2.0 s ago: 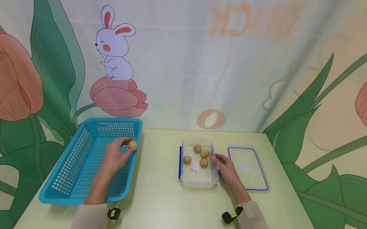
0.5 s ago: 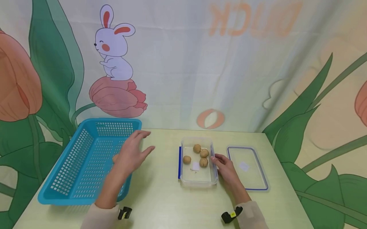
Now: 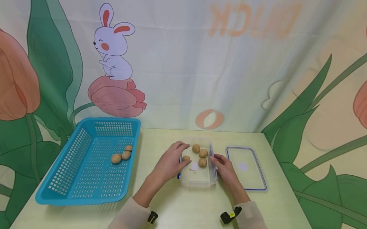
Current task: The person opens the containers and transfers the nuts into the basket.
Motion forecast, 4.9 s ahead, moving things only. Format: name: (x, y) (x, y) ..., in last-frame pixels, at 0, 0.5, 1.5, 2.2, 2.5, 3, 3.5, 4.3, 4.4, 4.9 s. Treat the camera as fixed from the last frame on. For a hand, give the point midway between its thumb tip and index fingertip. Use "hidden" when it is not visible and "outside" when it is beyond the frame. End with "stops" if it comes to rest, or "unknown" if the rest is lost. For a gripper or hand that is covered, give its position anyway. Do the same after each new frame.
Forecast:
brown walnut: (202, 163) (202, 163) (203, 164) (202, 165) (202, 162) (189, 150) (171, 141) (130, 145) (128, 146) (125, 151)
left hand: (190, 150) (204, 155) (203, 161) (201, 159) (202, 158) (192, 149) (175, 138) (138, 142) (135, 143) (131, 148)

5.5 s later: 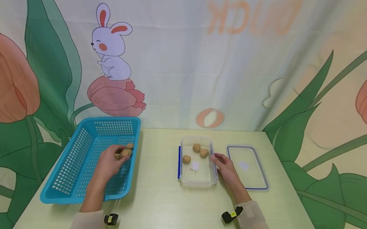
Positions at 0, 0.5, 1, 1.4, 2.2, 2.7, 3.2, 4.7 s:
brown walnut: (126, 153) (126, 152) (109, 170) (91, 189) stops
left hand: (132, 149) (132, 147) (133, 142) (156, 138) (190, 147) (193, 150) stops

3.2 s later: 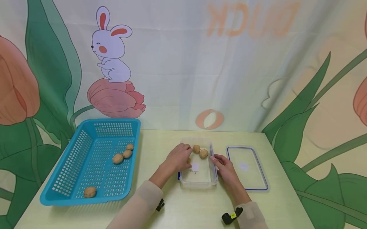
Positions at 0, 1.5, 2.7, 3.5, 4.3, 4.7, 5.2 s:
brown walnut: (188, 160) (189, 159) (173, 146) (132, 145) (125, 153) (125, 155) (123, 170)
left hand: (192, 155) (191, 152) (177, 145) (139, 142) (131, 149) (131, 150) (133, 145)

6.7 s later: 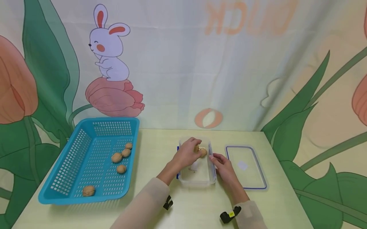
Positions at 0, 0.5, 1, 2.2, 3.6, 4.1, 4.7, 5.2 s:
brown walnut: (203, 152) (203, 153) (203, 158) (187, 149) (124, 144) (124, 151) (122, 162) (122, 162)
left hand: (201, 144) (203, 150) (202, 154) (191, 147) (131, 141) (130, 146) (131, 143) (163, 134)

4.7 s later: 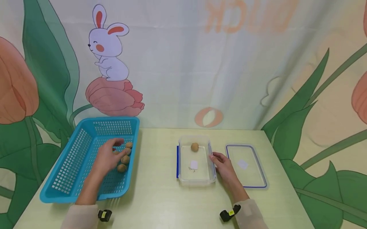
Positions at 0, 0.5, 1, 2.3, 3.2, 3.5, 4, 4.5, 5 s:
brown walnut: (194, 147) (194, 147) (194, 147) (194, 153) (196, 152) (191, 150) (161, 147) (119, 144) (116, 154)
left hand: (131, 142) (163, 133) (188, 138) (196, 148) (198, 149) (193, 148) (166, 145) (127, 141) (123, 149)

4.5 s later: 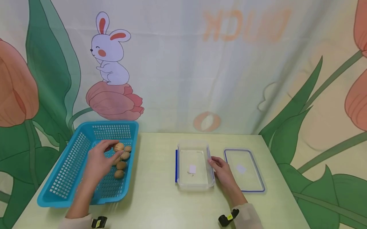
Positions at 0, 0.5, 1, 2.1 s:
brown walnut: (119, 147) (115, 158) stops
left hand: (126, 144) (122, 153) stops

